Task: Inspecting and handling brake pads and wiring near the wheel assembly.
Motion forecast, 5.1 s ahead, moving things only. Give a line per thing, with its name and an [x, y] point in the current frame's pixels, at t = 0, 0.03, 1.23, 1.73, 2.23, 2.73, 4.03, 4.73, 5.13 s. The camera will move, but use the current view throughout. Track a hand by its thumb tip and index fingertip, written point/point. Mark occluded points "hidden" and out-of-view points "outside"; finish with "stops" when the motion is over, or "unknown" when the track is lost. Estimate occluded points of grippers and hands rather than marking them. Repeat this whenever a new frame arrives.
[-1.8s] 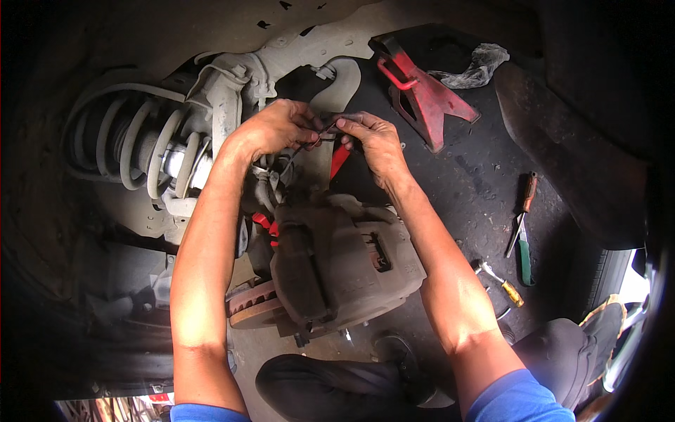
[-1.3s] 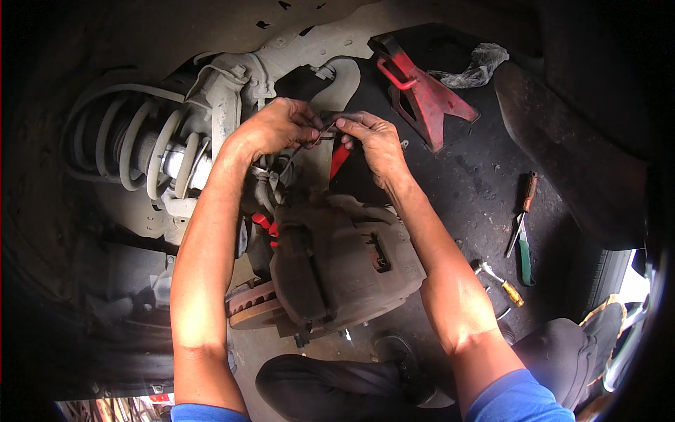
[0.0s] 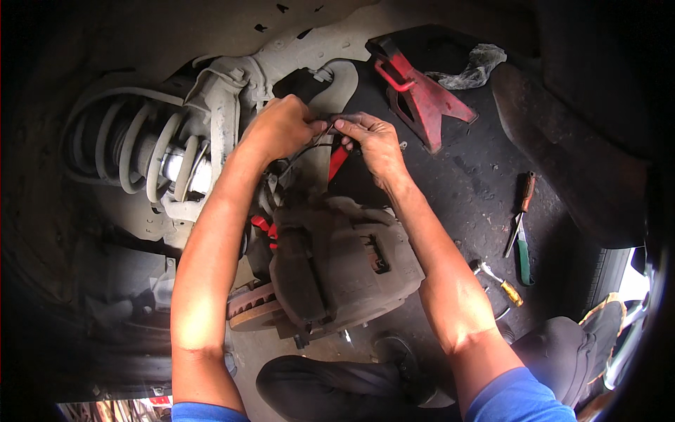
left hand: [321, 127]/[308, 123] [320, 127]/[308, 124] [321, 123]/[314, 111] [326, 124]/[320, 119] [324, 126]/[322, 122] [331, 127]/[320, 122] [325, 133]/[324, 127] [326, 124]/[322, 125] [321, 121]/[316, 125]
right hand: [338, 121]/[333, 120] [338, 122]/[333, 120] [338, 123]/[334, 118] [333, 129]/[337, 118] [335, 129]/[340, 124] [337, 131]/[339, 127] [339, 122]/[344, 115] [336, 121]/[341, 116] [341, 142]/[338, 149]

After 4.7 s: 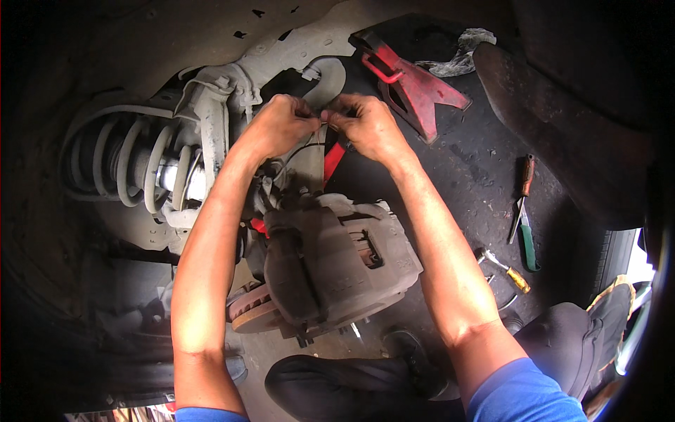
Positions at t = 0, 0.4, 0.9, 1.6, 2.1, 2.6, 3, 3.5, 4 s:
short thin tie wire: [323, 122] [327, 123] [312, 128] [309, 125] [310, 125] [309, 125] [308, 124] [311, 131] [310, 132]
left hand: [316, 123]/[312, 124] [310, 120]/[306, 124] [305, 118]/[304, 119] [301, 113]/[296, 123] [306, 114]/[297, 128] [303, 117]/[295, 127] [290, 125]/[290, 108] [294, 130]/[309, 110] [292, 136]/[302, 121]
right hand: [325, 119]/[330, 113] [332, 139]/[330, 146] [314, 124]/[309, 117] [310, 124]/[313, 129] stops

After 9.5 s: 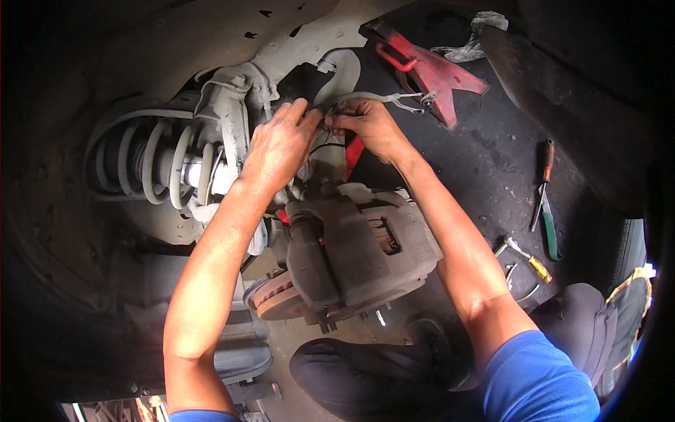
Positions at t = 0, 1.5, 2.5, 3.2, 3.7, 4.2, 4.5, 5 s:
left hand: [313, 130]/[312, 117] [318, 124]/[320, 132] [317, 121]/[318, 126] [329, 127]/[317, 119] [326, 119]/[319, 118] [326, 120]/[320, 121] [323, 120]/[316, 119] [319, 119]/[320, 118]
right hand: [328, 120]/[327, 121] [327, 124]/[321, 117] [327, 124]/[327, 121] [331, 117]/[331, 118] [334, 108]/[331, 115] [331, 111]/[330, 118] stops

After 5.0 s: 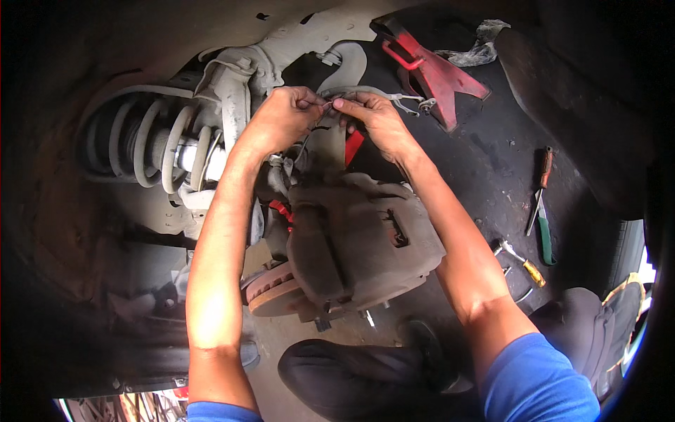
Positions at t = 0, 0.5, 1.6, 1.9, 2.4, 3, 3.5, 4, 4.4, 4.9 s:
grey brake hose with attached cable and metal bracket: [361, 90] [360, 90] [361, 88] [358, 88] [362, 88] [363, 87] [363, 85] [374, 89] [400, 71] hidden
left hand: [323, 109]/[323, 109] [317, 105]/[324, 103] [321, 110]/[316, 97] [317, 107]/[312, 99] [317, 103]/[316, 91] [313, 109]/[316, 109] [313, 107]/[316, 110] [332, 106]/[323, 96] [371, 102]/[362, 88] [376, 104]/[360, 97]
right hand: [335, 102]/[331, 109] [337, 100]/[333, 106] [330, 105]/[328, 111] [328, 106]/[326, 108] [330, 108]/[326, 110] [327, 116]/[325, 109] [325, 113]/[328, 108] [344, 109]/[344, 104] [382, 86]/[378, 79] [388, 101]/[384, 93]

